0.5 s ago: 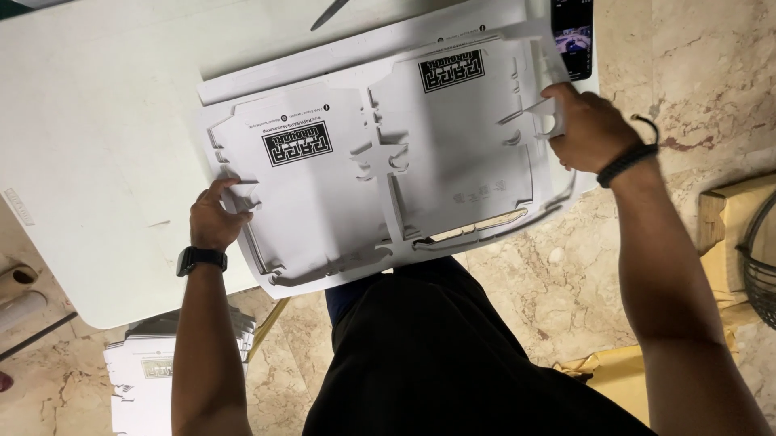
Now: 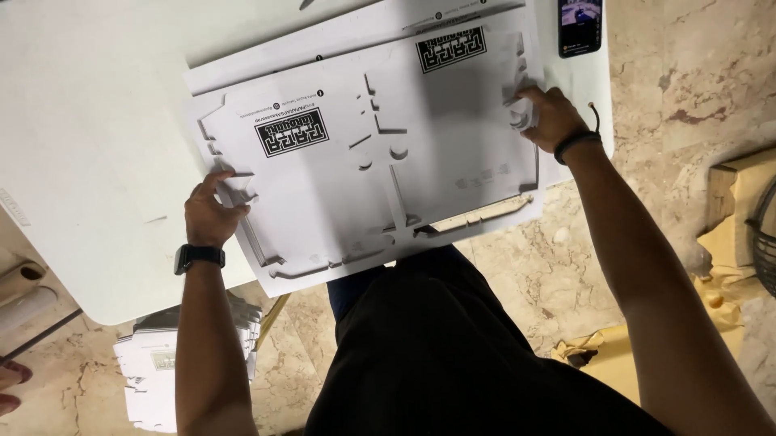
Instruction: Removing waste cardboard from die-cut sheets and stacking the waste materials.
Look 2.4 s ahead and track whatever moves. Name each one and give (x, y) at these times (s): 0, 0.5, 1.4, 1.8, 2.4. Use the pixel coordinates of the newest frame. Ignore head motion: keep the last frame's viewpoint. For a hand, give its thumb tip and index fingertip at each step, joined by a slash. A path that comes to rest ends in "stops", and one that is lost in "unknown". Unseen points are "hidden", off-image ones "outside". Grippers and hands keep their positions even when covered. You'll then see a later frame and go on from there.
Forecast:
right hand: (524, 131)/(515, 94) (527, 132)/(518, 89) (530, 140)/(531, 102) (533, 131)/(527, 95) (536, 129)/(531, 79)

